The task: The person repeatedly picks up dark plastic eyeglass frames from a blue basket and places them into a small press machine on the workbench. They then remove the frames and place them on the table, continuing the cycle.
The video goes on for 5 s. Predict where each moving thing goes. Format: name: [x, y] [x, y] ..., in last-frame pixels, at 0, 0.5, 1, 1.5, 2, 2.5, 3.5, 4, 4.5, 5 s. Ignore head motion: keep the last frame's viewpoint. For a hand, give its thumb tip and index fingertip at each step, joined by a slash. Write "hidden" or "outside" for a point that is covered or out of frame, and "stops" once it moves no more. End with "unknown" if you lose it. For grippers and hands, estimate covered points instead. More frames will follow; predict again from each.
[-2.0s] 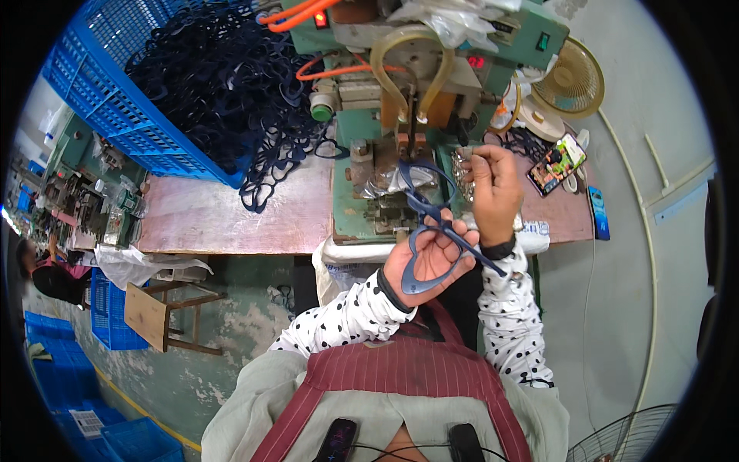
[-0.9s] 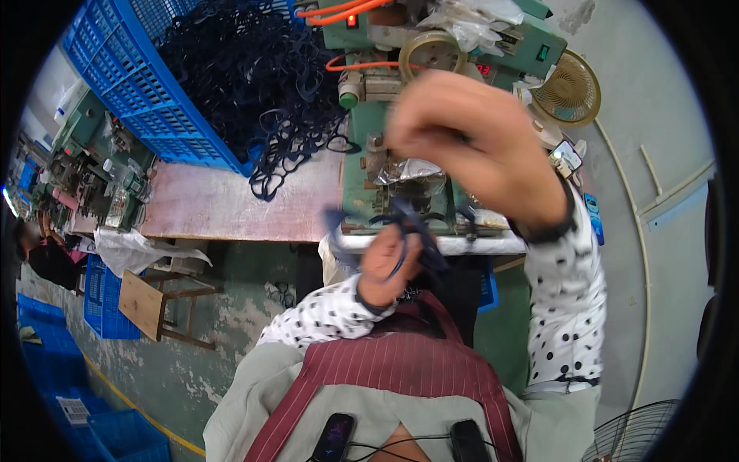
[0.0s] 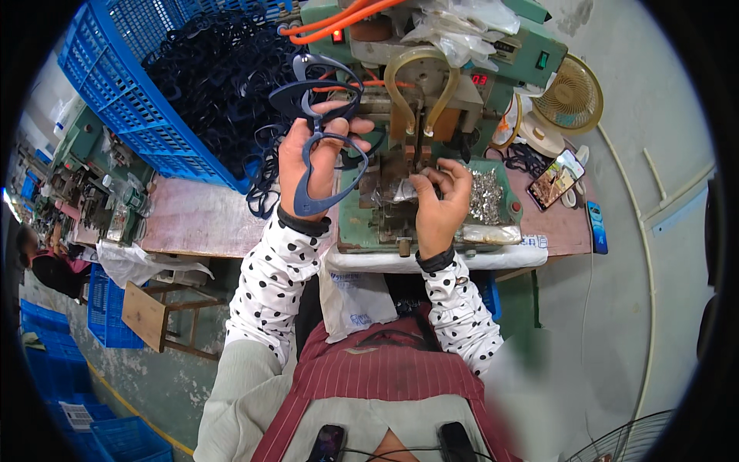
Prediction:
bunch of navy heart-shaped eyeglass frames: [318, 129] [280, 196] [280, 204] hidden hidden hidden [321, 194] [324, 191] hidden hidden
left hand: [338, 119]/[343, 106] [295, 190]/[292, 173] [280, 199]/[282, 191] [238, 225]/[232, 214] [223, 270]/[218, 259] [246, 248]/[243, 241] [311, 191]/[307, 190] [317, 189]/[314, 187] [288, 213]/[287, 207] [242, 247]/[240, 242]
right hand: [412, 177]/[436, 162] [436, 180]/[456, 158] [390, 306]/[389, 305] [348, 300]/[349, 302] [333, 317]/[337, 318] [355, 307]/[361, 309] [449, 300]/[444, 302] [453, 285]/[459, 288] [379, 303]/[382, 295] [362, 303]/[363, 297]

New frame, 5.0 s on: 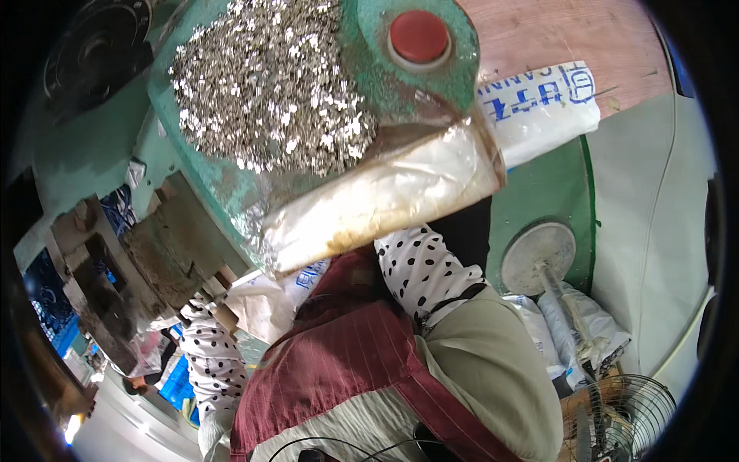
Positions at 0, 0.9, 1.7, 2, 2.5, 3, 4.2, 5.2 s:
bunch of navy heart-shaped eyeglass frames: hidden hidden [156, 195] [151, 197] [150, 203] [140, 201] stops
navy plastic eyeglass frame: hidden [399, 217] [438, 208] [452, 193] hidden hidden hidden hidden
left hand: [168, 303]/[165, 298] [154, 219]/[153, 215] [145, 204]/[146, 203] stops
right hand: [325, 212]/[325, 200] [401, 205]/[391, 202] [466, 200]/[459, 193] [456, 178]/[452, 167] [425, 313]/[416, 288] unknown

